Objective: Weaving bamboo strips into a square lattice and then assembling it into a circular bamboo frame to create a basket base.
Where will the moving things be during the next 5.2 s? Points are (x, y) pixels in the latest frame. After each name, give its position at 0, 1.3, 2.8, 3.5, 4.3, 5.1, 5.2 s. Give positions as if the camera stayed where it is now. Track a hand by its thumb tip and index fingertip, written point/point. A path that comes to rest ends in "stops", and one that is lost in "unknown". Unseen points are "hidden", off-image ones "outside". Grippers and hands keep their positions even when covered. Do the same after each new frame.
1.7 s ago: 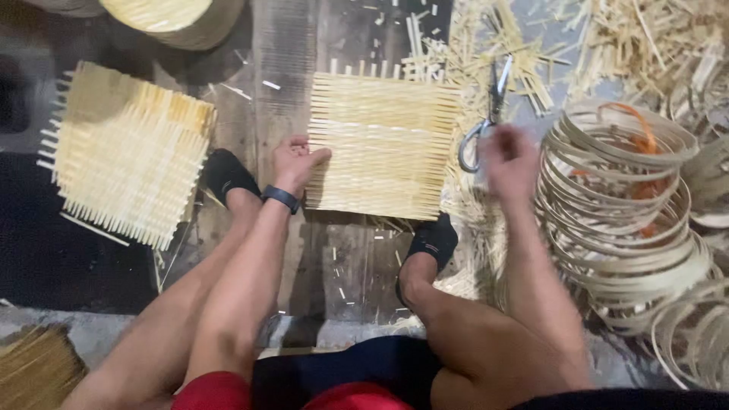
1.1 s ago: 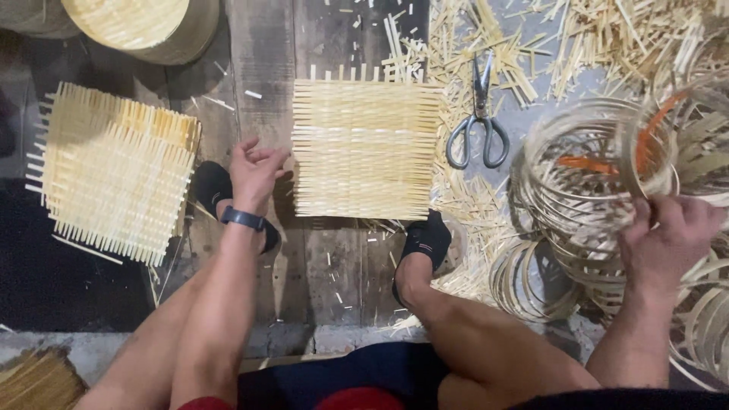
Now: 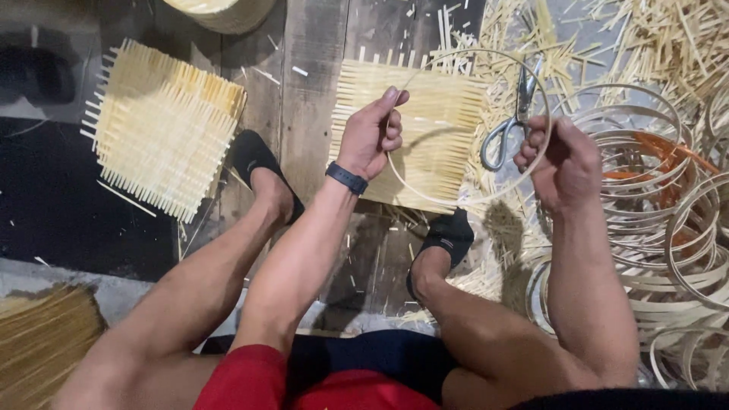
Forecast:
woven bamboo mat: (408, 131) (408, 131) (408, 131) (408, 131) (408, 131) (412, 134) (396, 149)
bamboo hoop: (467, 125) (440, 209) (393, 142) (399, 142) (400, 146) (403, 151) (399, 146)
left hand: (389, 91)/(406, 99) (429, 96)/(443, 155) (338, 133)/(333, 121) (349, 137)/(341, 127) (350, 139)/(343, 133) (402, 83)/(405, 83) (401, 93)/(406, 96)
right hand: (564, 121)/(538, 124) (439, 140)/(458, 125) (454, 147)/(457, 134) (451, 148)/(458, 143) (452, 154)/(457, 149) (384, 186)/(389, 158) (410, 121)/(417, 103)

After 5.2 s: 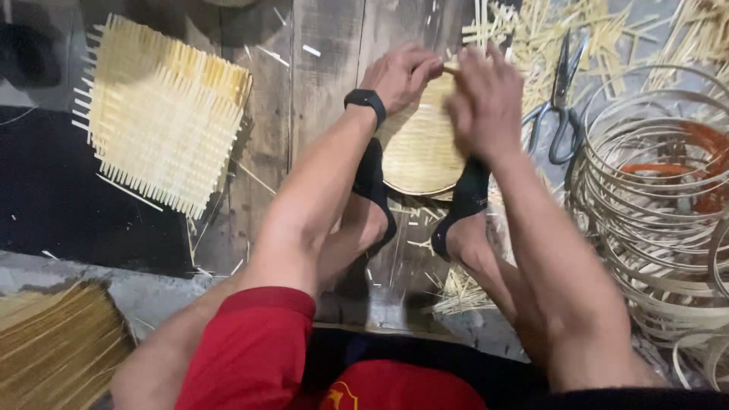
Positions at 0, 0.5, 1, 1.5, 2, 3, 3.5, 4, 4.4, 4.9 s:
woven bamboo mat: (424, 134) (430, 134) (442, 171) (413, 137) (427, 142) (435, 154) (437, 168) (429, 159) stops
bamboo hoop: (427, 131) (428, 132) (422, 153) (400, 132) (419, 137) (429, 144) (434, 157) (424, 155) stops
large metal scissors: (558, 105) (558, 105) (558, 105) (540, 130) (540, 143) (502, 146) (495, 145) (491, 139) (493, 139) (498, 139)
round wooden mold: hidden hidden (423, 148) (400, 131) (421, 137) (429, 143) (435, 155) (425, 154) stops
left hand: (432, 69)/(436, 71) (432, 82)/(421, 69) (411, 183)/(428, 178) (427, 138)/(362, 108) (416, 179)/(438, 106) (457, 172)/(420, 108) (442, 188)/(448, 118) (425, 195)/(459, 131) (455, 176)/(439, 123) (435, 193)/(456, 147)
right hand: (444, 103)/(453, 83) (486, 69)/(473, 69) (534, 195)/(543, 186) (516, 166)/(535, 153) (505, 164)/(513, 170) (512, 171)/(535, 171) (510, 160)/(535, 145) (512, 160)/(528, 157) (508, 156)/(528, 154) (515, 167)/(535, 156)

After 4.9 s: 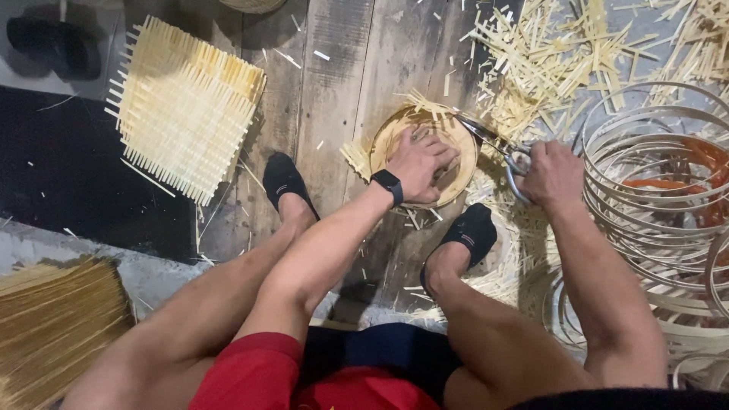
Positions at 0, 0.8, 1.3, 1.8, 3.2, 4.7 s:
large metal scissors: (501, 146) (501, 149) (503, 145) (493, 131) (538, 115) (538, 115)
round wooden mold: (425, 156) (423, 154) (424, 151) (430, 150) (427, 167) (437, 133)
left hand: (434, 194)/(456, 150) (441, 185)/(431, 125) (422, 194)/(454, 136) (462, 177)/(448, 128) (446, 117)/(433, 110) (406, 156)/(398, 132)
right hand: (518, 174)/(538, 163) (522, 158)/(535, 151) (507, 158)/(534, 148) (500, 149)/(531, 131) (472, 154)/(475, 158) (455, 175)/(488, 146)

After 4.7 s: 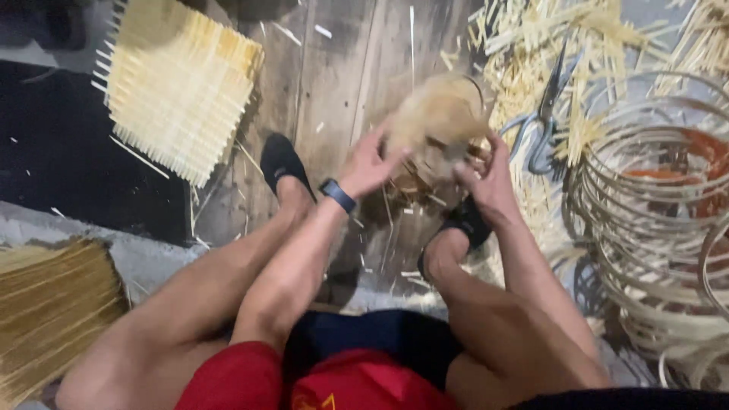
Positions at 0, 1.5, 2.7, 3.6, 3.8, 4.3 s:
woven bamboo mat: hidden (388, 142) (402, 163) (405, 170) stops
bamboo hoop: hidden (388, 142) (402, 163) (405, 170) stops
round wooden mold: (437, 128) (503, 167) (540, 130) stops
left hand: (406, 150)/(398, 126) (344, 107)/(334, 98) (362, 133)/(357, 140) (360, 144)/(367, 139) stops
right hand: (455, 170)/(487, 141) (514, 184)/(516, 174) (456, 173)/(456, 169) (461, 170)/(460, 167) stops

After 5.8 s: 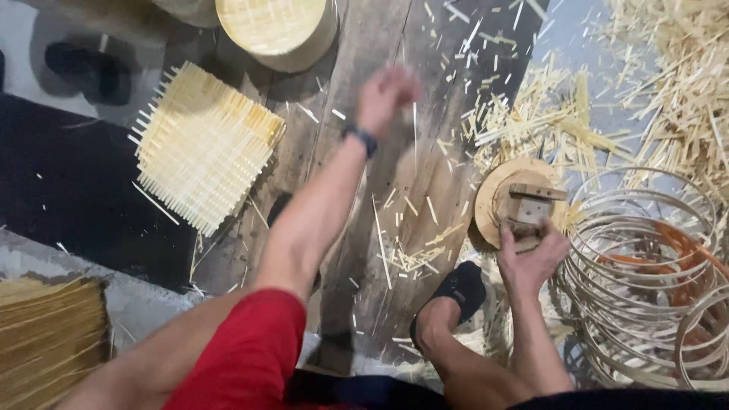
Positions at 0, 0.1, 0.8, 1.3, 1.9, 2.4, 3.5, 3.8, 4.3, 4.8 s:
round wooden mold: (522, 205) (520, 206) (414, 198) (406, 196) hidden hidden hidden hidden hidden hidden
woven bamboo mat: (203, 151) (203, 151) (203, 151) (195, 154) (403, 203) (409, 196) (415, 197) stops
bamboo hoop: hidden hidden hidden hidden hidden hidden (630, 230) (626, 223) (596, 156) (504, 292)
left hand: (403, 72)/(402, 62) (405, 140)/(403, 131) (377, 177)/(376, 164) (240, 181)/(225, 172) (409, 265)/(419, 247) (358, 186)/(351, 184) (383, 239)/(379, 243) (393, 249)/(394, 254) (472, 157)/(484, 143) (470, 196)/(486, 210)
right hand: (507, 232)/(540, 224) (492, 218)/(554, 203) (452, 214)/(448, 207) (444, 221)/(437, 221) (450, 215)/(456, 210) (448, 214)/(456, 216) (486, 207)/(499, 202) (595, 258)/(596, 260) (522, 219)/(512, 215) (491, 235)/(487, 224)

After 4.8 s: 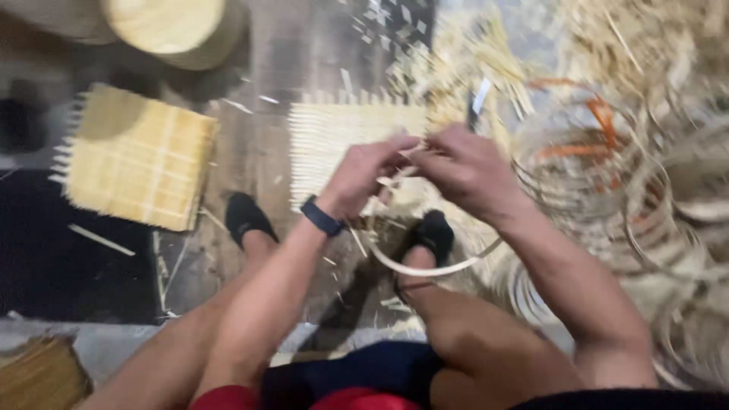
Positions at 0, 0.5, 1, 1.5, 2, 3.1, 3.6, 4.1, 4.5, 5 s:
woven bamboo mat: (353, 148) (353, 148) (353, 148) (353, 148) (353, 148) (353, 148) (353, 148) (354, 148) (346, 166) (354, 161)
bamboo hoop: (435, 211) (447, 222) (406, 159) (353, 132) (351, 161) (358, 165) (356, 166) (352, 155) (350, 167) (356, 164)
left hand: (395, 135)/(418, 145) (374, 117)/(382, 168) (339, 119)/(349, 135) (275, 115)/(284, 125) (306, 161)/(305, 159) (315, 162)/(310, 157) (311, 164)/(304, 156) (351, 108)/(354, 109) (349, 106)/(345, 114) (358, 128)/(348, 110)
right hand: (424, 166)/(416, 156) (398, 171)/(395, 158) (486, 127)/(463, 147) (438, 132)/(438, 130) (410, 154)/(416, 149) (410, 158)/(413, 156) (416, 159)/(421, 155) (334, 214)/(333, 172) (369, 114)/(366, 110) (442, 86)/(433, 82)

